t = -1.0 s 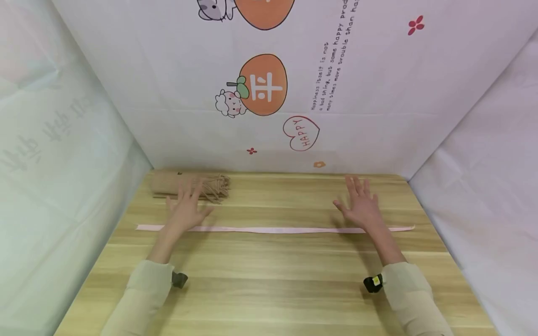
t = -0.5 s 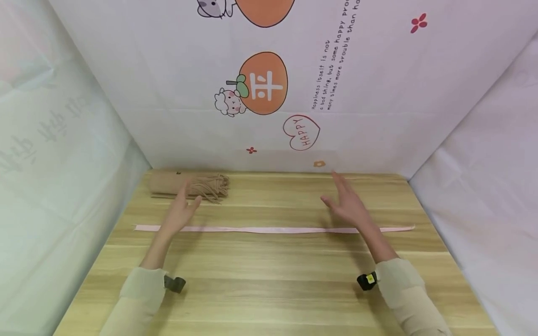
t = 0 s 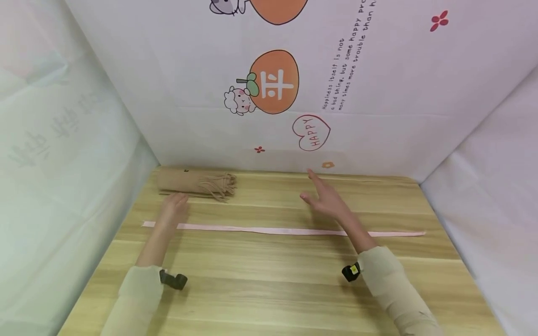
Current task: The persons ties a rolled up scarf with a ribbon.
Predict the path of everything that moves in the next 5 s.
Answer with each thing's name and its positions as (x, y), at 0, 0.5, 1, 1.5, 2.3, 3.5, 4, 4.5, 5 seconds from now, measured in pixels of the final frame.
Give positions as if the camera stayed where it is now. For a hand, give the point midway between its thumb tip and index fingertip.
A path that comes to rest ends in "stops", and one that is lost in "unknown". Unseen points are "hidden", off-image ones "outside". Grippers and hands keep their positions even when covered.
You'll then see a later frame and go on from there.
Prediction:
rolled tan fringed scarf: (197, 183) (197, 183) (197, 183) (197, 183) (195, 182) (195, 181) (196, 175) (206, 173) (220, 176)
left hand: (186, 192) (172, 198) (169, 195) (170, 193) (176, 186) (179, 174) (187, 164) (202, 157) (217, 156)
right hand: (311, 182) (286, 186) (262, 183) (242, 177) (223, 190) (225, 193) (225, 183) (222, 170) (225, 184)

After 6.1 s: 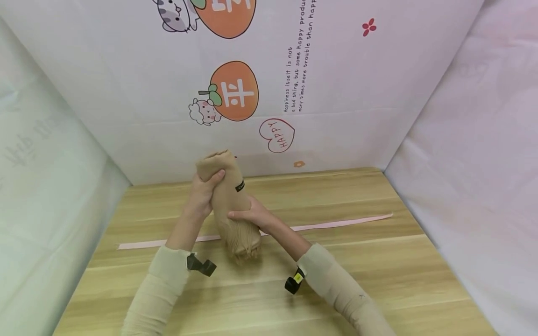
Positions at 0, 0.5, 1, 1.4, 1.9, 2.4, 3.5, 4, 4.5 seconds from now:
rolled tan fringed scarf: (231, 203) (252, 218) (268, 225) (276, 229) stops
left hand: (229, 168) (249, 180) (266, 187) (276, 194) (276, 193) (275, 192) (255, 233) stops
right hand: (231, 207) (253, 220) (272, 233) (278, 238) (279, 237) (290, 242) (296, 227) stops

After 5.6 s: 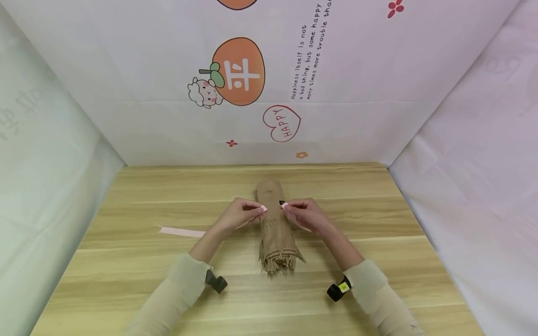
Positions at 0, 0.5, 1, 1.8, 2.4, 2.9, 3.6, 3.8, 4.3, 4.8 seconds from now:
pink ribbon: (263, 209) (265, 211) (267, 206) (277, 201) (277, 207) (274, 207) (274, 212) (274, 211) (276, 208) (271, 210)
left hand: (270, 211) (271, 213) (274, 207) (283, 201) (281, 201) (281, 200) (278, 199) (280, 202) (278, 202) (275, 201)
right hand: (289, 208) (288, 205) (288, 202) (281, 199) (286, 201) (280, 212) (284, 207) (282, 206) (284, 204) (288, 201)

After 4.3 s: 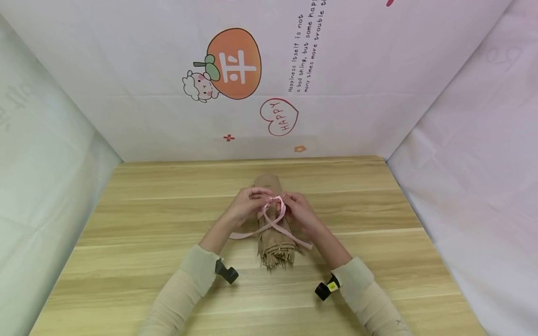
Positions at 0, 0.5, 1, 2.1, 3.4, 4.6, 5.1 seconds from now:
left hand: (276, 197) (273, 196) (266, 198) (238, 202) (232, 208) (194, 208) (248, 229)
right hand: (282, 199) (286, 196) (298, 187) (335, 188) (363, 195) (376, 195) (311, 219)

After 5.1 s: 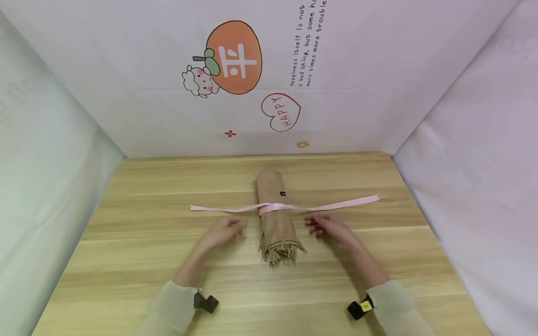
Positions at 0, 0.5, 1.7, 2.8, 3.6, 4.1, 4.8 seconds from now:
pink ribbon: (273, 207) (274, 206) (275, 205) (276, 211) (276, 195) stops
left hand: (249, 227) (259, 207) (262, 195) (277, 196) (284, 200) stops
right hand: (314, 217) (305, 204) (308, 190) (298, 188) (283, 196) (279, 200) (287, 198)

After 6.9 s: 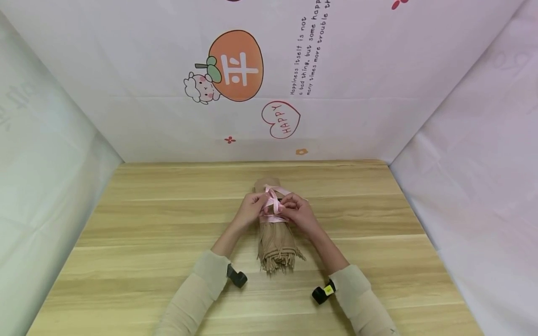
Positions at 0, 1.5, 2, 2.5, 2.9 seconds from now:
right hand: (285, 206) (291, 194) (293, 195) (290, 198) (303, 189)

